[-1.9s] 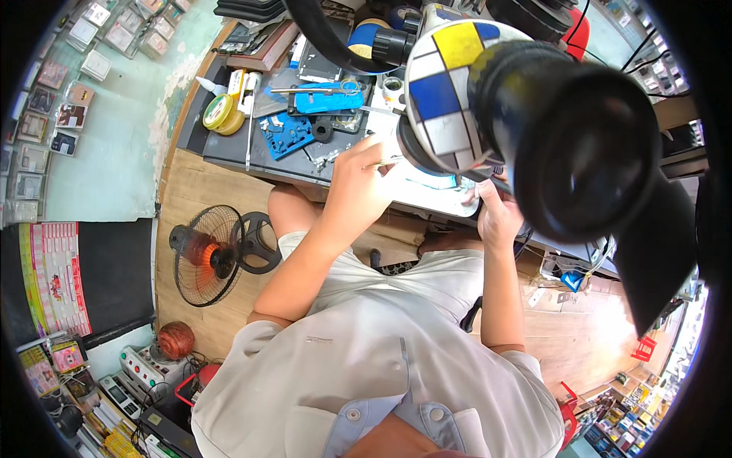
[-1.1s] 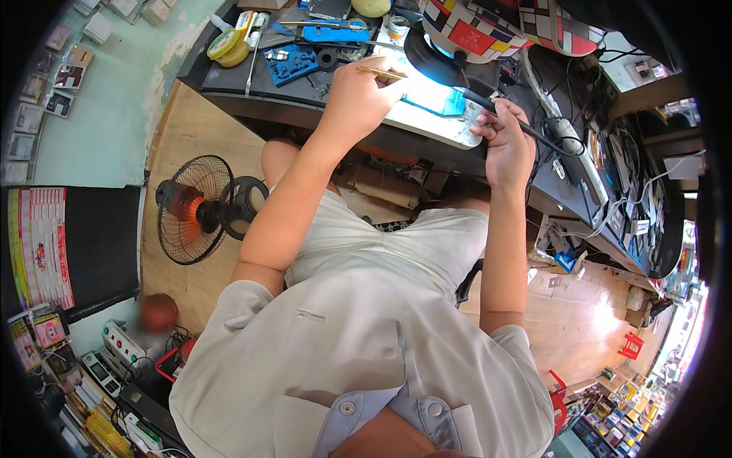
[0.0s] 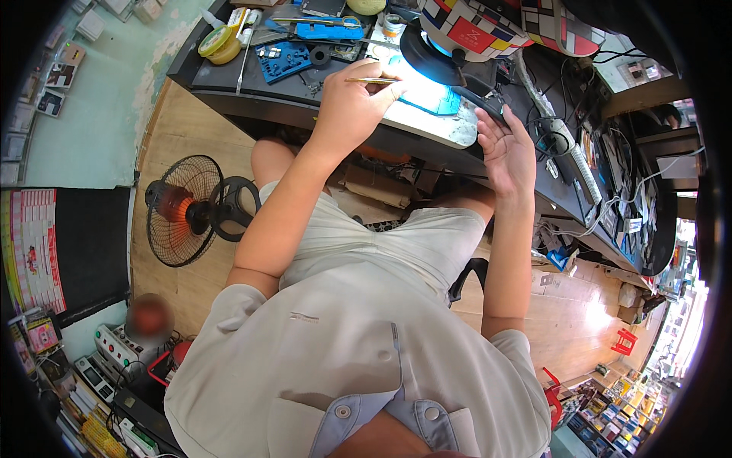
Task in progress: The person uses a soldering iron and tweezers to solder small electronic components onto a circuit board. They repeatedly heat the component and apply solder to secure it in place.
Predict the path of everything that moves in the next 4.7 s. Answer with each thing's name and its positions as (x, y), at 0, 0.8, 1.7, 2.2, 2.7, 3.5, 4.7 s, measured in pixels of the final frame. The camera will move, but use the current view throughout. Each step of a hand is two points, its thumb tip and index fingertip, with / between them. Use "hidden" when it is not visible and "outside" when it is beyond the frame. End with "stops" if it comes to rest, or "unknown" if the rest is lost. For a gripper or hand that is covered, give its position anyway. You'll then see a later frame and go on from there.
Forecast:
black corded soldering iron: (489, 109) (483, 116) (515, 135) (524, 152) (518, 162) (513, 155) (513, 155)
gold tweezers: (374, 80) (378, 86) (388, 95) (432, 126) (463, 145) (473, 147) (431, 145)
left hand: (404, 88)/(399, 80) (405, 90)/(402, 82) (416, 99)/(410, 92) (463, 134)/(463, 124) (485, 146)/(488, 138) (493, 145)/(495, 138) (458, 140)/(456, 128)
right hand: (509, 109)/(489, 110) (514, 121)/(478, 126) (543, 161)/(529, 154) (546, 178)/(528, 172) (539, 183)/(510, 189) (513, 209)/(480, 203) (478, 125)/(470, 125)

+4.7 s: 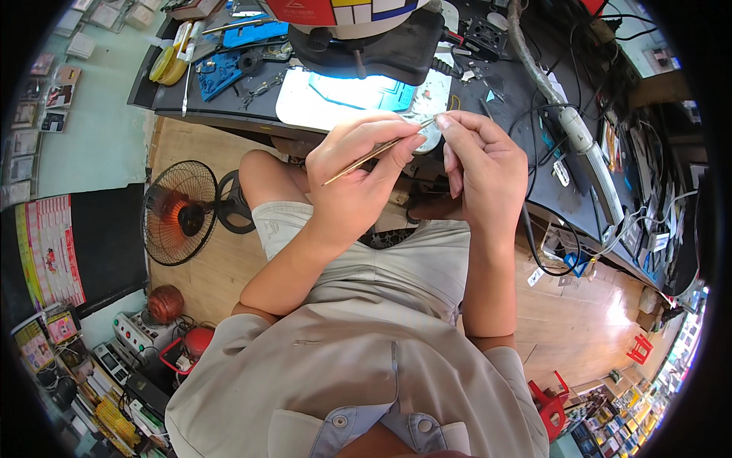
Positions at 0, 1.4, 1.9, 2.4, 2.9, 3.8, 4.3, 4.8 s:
gold tweezers: (375, 152) (297, 180) (306, 174) (321, 169) (328, 183) (413, 256) (437, 243) (455, 235)
left hand: (415, 142)/(408, 128) (326, 164)/(317, 154) (331, 157)/(328, 144) (353, 149)/(342, 141) (368, 170)/(354, 157) (383, 245)/(384, 199) (364, 149)/(373, 132) (270, 135)/(275, 123)
right hand: (446, 120)/(439, 119) (419, 118)/(410, 100) (422, 117)/(410, 94) (424, 123)/(408, 96) (420, 181)/(410, 158) (395, 222)/(406, 207) (397, 241)/(414, 214) (419, 226)/(423, 204)

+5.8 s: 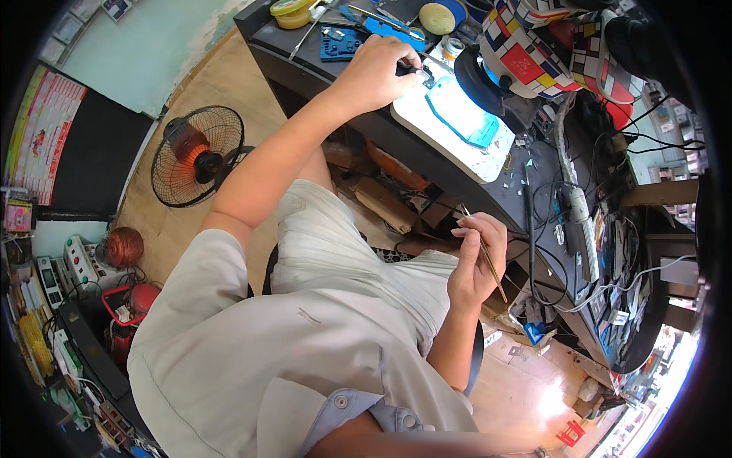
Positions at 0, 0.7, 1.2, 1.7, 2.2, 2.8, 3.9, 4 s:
gold tweezers: (485, 254) (481, 240) (486, 193) (504, 215) (509, 209) (512, 227) (501, 263) (501, 263)
small black circuit board: (423, 74) (426, 68) (438, 155) (454, 197) (460, 201) (455, 216) (448, 275) (448, 275)
left hand: (419, 78)/(413, 64) (417, 75)/(419, 54) (417, 159)/(418, 150) (427, 200)/(436, 200) (431, 209)/(430, 167) (430, 232)/(442, 192) (430, 274)/(452, 252) (431, 274)/(452, 252)
right hand: (468, 230)/(469, 220) (469, 213)/(462, 200) (461, 171)/(467, 154) (459, 189)/(468, 173) (463, 200)/(464, 181) (477, 211)/(481, 193) (465, 259)/(481, 231) (465, 259)/(481, 230)

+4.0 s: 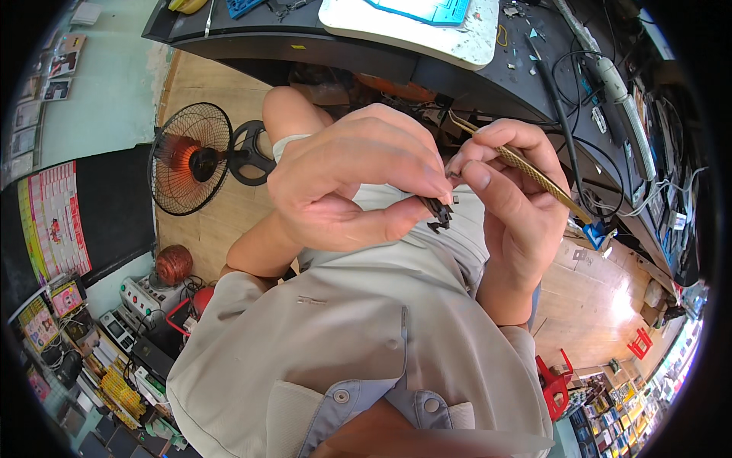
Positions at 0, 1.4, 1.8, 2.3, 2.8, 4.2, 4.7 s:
gold tweezers: (525, 169) outside outside outside (614, 190) (607, 257) (597, 255)
small black circuit board: (436, 210) (195, 138) (188, 127) (195, 109) (406, 104) (556, 220) (545, 231)
left hand: (423, 206)/(434, 172) (212, 141)/(173, 129) (197, 130)/(170, 118) (210, 116)/(190, 90) (411, 111)/(411, 79) (544, 226)/(565, 204) (530, 233)/(551, 213)
right hand: (471, 173)/(483, 126) outside outside outside (603, 179)/(600, 160) (587, 251)/(600, 234) (571, 248)/(588, 228)

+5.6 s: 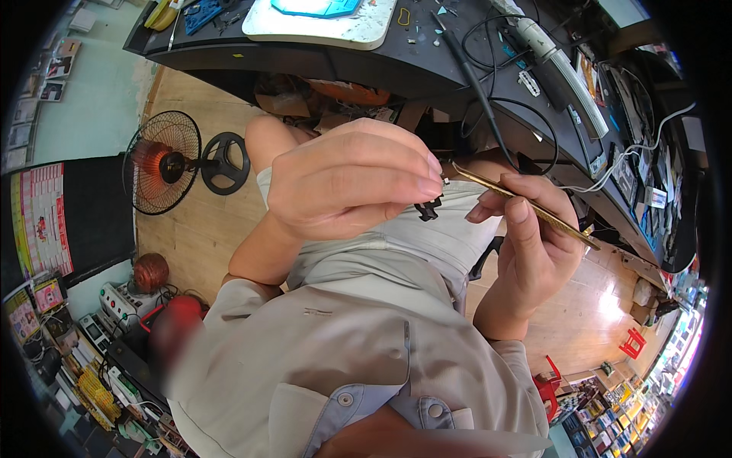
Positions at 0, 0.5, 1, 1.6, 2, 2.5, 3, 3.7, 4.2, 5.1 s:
gold tweezers: (526, 204) (526, 200) (519, 185) (518, 183) (516, 180) (515, 177) (502, 148) (410, 90) (427, 88) (500, 72)
small black circuit board: (429, 204) (429, 211) (424, 209) (425, 208) (424, 205) (421, 200) (381, 161) (323, 97) (326, 93) (331, 87)
left hand: (415, 201)/(429, 182) (414, 203)/(429, 184) (413, 201)/(424, 184) (413, 201)/(422, 183) (413, 198)/(422, 180) (410, 194)/(418, 175) (371, 161)/(371, 137) (317, 104)/(310, 82) (321, 99)/(312, 76) (320, 95)/(316, 73)
right hand: (508, 206)/(509, 175) (508, 201)/(505, 170) (517, 187)/(500, 162) (519, 183)/(498, 160) (516, 181)/(497, 157) (517, 179)/(496, 157) (488, 144)/(487, 118) (407, 70)/(393, 48) (411, 87)/(414, 65) (477, 63)/(480, 52)

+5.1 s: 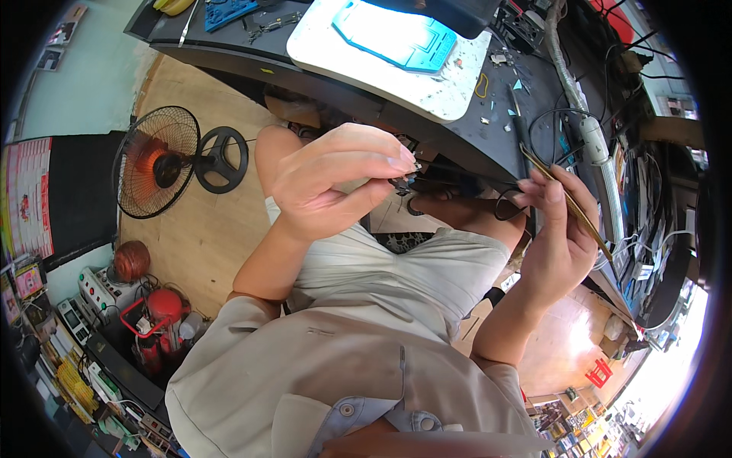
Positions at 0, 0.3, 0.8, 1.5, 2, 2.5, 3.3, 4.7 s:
gold tweezers: (567, 200) (499, 129) (484, 115) (478, 112) (480, 113) (582, 159) (589, 190) (594, 125)
small black circuit board: (405, 177) (390, 173) (369, 162) (368, 162) (369, 163) (462, 161) (504, 135) (482, 92)
left hand: (384, 176)/(396, 162) (373, 167)/(380, 152) (360, 168)/(357, 144) (362, 164)/(356, 144) (363, 163)/(358, 142) (439, 151)/(457, 141) (479, 131)/(497, 120) (458, 121)/(485, 97)
right hand: (552, 185)/(554, 166) (467, 110)/(475, 97) (443, 90)/(455, 79) (439, 89)/(452, 77) (444, 90)/(452, 77) (557, 138)/(557, 123) (572, 181)/(572, 164) (580, 135)/(568, 117)

